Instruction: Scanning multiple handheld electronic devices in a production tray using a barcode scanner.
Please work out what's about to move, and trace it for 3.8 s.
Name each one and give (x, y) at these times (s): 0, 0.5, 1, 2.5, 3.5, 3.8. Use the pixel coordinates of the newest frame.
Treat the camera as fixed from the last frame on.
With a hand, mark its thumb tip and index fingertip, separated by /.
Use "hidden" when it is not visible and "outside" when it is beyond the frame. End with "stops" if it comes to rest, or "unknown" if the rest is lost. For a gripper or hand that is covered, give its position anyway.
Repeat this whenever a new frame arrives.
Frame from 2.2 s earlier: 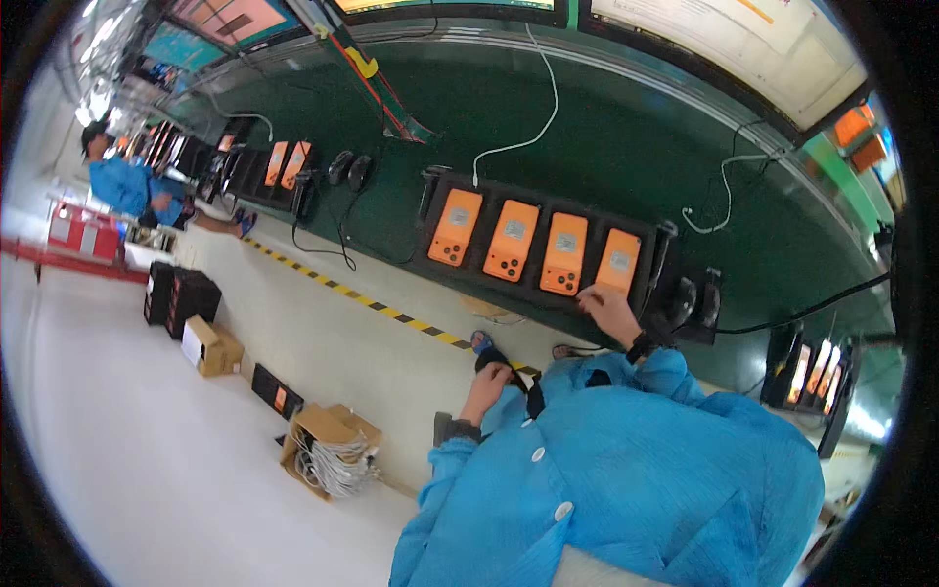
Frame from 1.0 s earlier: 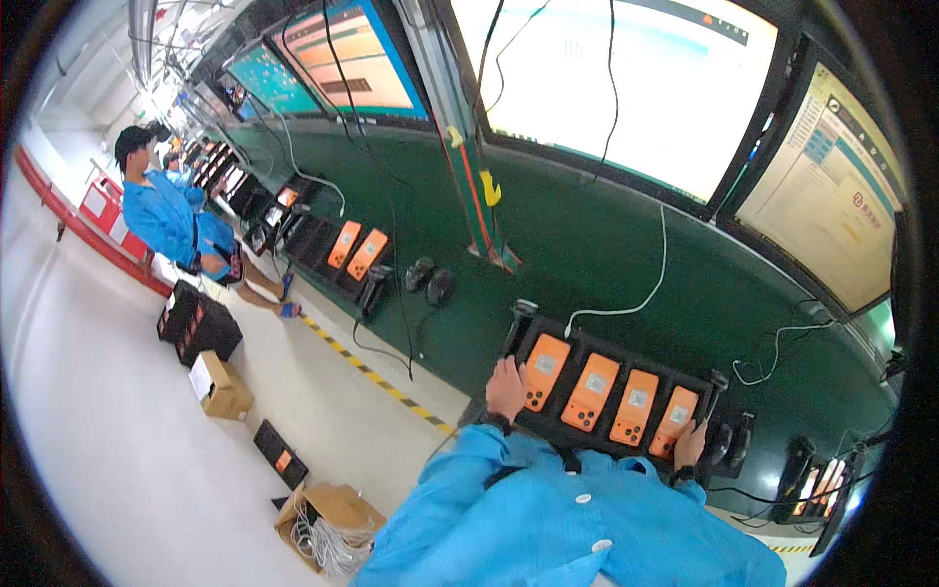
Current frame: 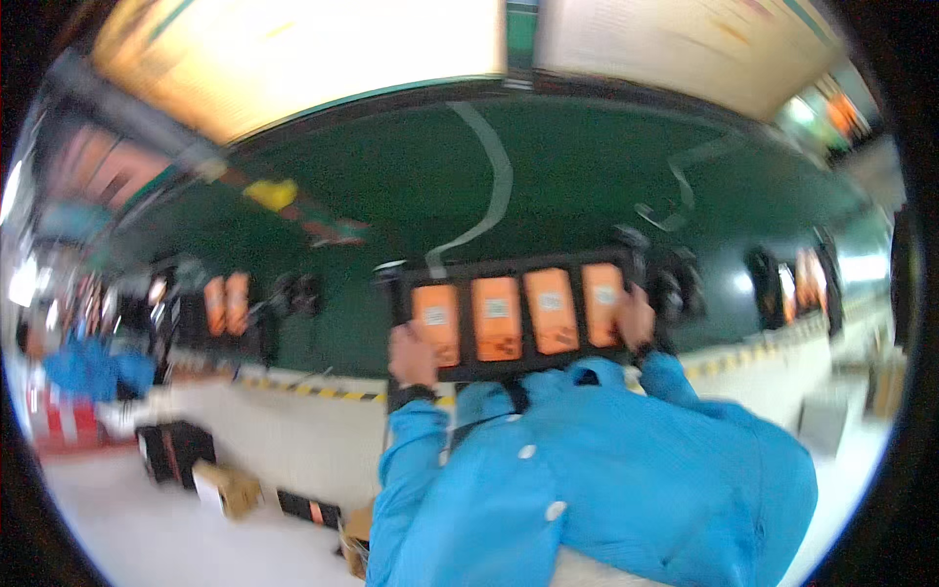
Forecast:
left hand: (415, 322)/(409, 334) (406, 321)/(391, 329) (396, 316)/(376, 324) (415, 319)/(410, 331) (414, 320)/(403, 331) (413, 320)/(398, 326)
right hand: (624, 299)/(631, 288) (614, 289)/(625, 288) (603, 285)/(612, 287) (622, 285)/(631, 282) stops

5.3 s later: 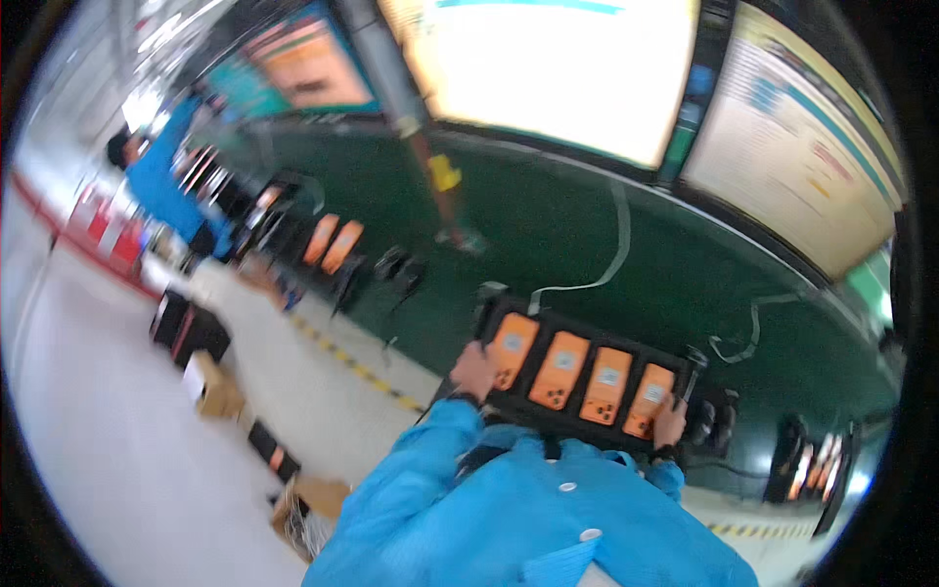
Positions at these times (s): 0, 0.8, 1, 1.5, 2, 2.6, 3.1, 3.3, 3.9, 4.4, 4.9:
left hand: (489, 346)/(478, 353) (494, 347)/(480, 348) (493, 347)/(481, 349) (494, 348)/(480, 349) (494, 347)/(481, 349) (494, 347)/(481, 348) (494, 347)/(482, 351) (494, 347)/(481, 350) (494, 347)/(482, 350) (508, 359)/(493, 356) (364, 403)/(368, 415)
right hand: (670, 394)/(677, 397) (675, 394)/(683, 399) (674, 394)/(681, 400) (674, 394)/(684, 399) (675, 394)/(684, 399) (674, 395)/(685, 399) (673, 395)/(682, 399) (674, 394)/(683, 398) (674, 395)/(682, 399) (680, 399)/(698, 402) (418, 412)/(422, 406)

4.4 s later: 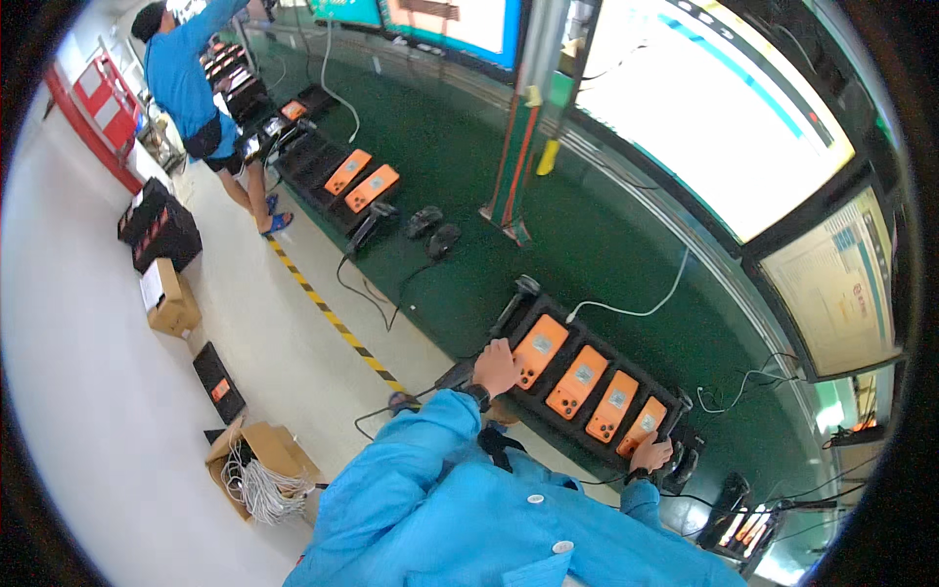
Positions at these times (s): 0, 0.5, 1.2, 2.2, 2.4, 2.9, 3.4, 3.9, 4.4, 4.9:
orange smartphone: (346, 172) (346, 172) (346, 172) (348, 166) (347, 166) (348, 168) (347, 168) (345, 168) (336, 154) (335, 151)
black barcode scanner: (370, 225) (370, 225) (370, 225) hidden hidden (390, 230) (354, 179) (402, 235) (392, 224) (392, 224)
left hand: (520, 356)/(504, 348) (353, 364)/(352, 377) (286, 300)/(291, 308) (348, 184)/(350, 182) (355, 183)/(358, 165) (361, 184)/(372, 161) (364, 184)/(378, 168) (364, 187)/(374, 171) (355, 178)/(362, 169) (352, 180)/(359, 179)
right hand: (656, 432)/(669, 439) (417, 389)/(419, 382) (420, 183)/(436, 191) (405, 187)/(406, 195) (410, 201)/(422, 202) (384, 239)/(397, 250) (343, 195)/(353, 200) (392, 253)/(413, 259) (424, 237)/(434, 231) (402, 183)/(408, 187)

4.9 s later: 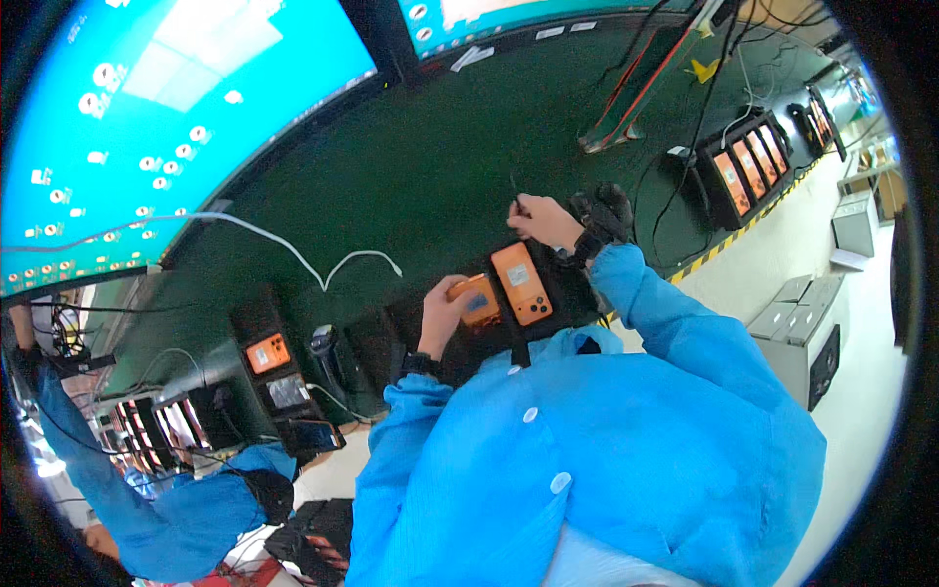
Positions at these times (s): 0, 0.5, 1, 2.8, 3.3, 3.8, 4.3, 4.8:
orange smartphone: (475, 302) (479, 307) (480, 308) (555, 265) stops
thin black cable: (515, 192) (474, 253) (474, 252) hidden hidden hidden hidden hidden
left hand: (473, 292)/(468, 281) (479, 291)/(475, 281) (478, 294)/(475, 281) (742, 274)/(737, 274) (739, 178)/(728, 161) (728, 174)/(714, 159) (727, 180)/(712, 172) (732, 183)/(718, 172)
right hand: (513, 225)/(518, 219) (468, 277)/(472, 264) (468, 277)/(472, 264) (735, 351)/(727, 350) (783, 327)/(777, 328) (792, 267)/(786, 270) (785, 153)/(786, 140) (769, 153)/(773, 136)

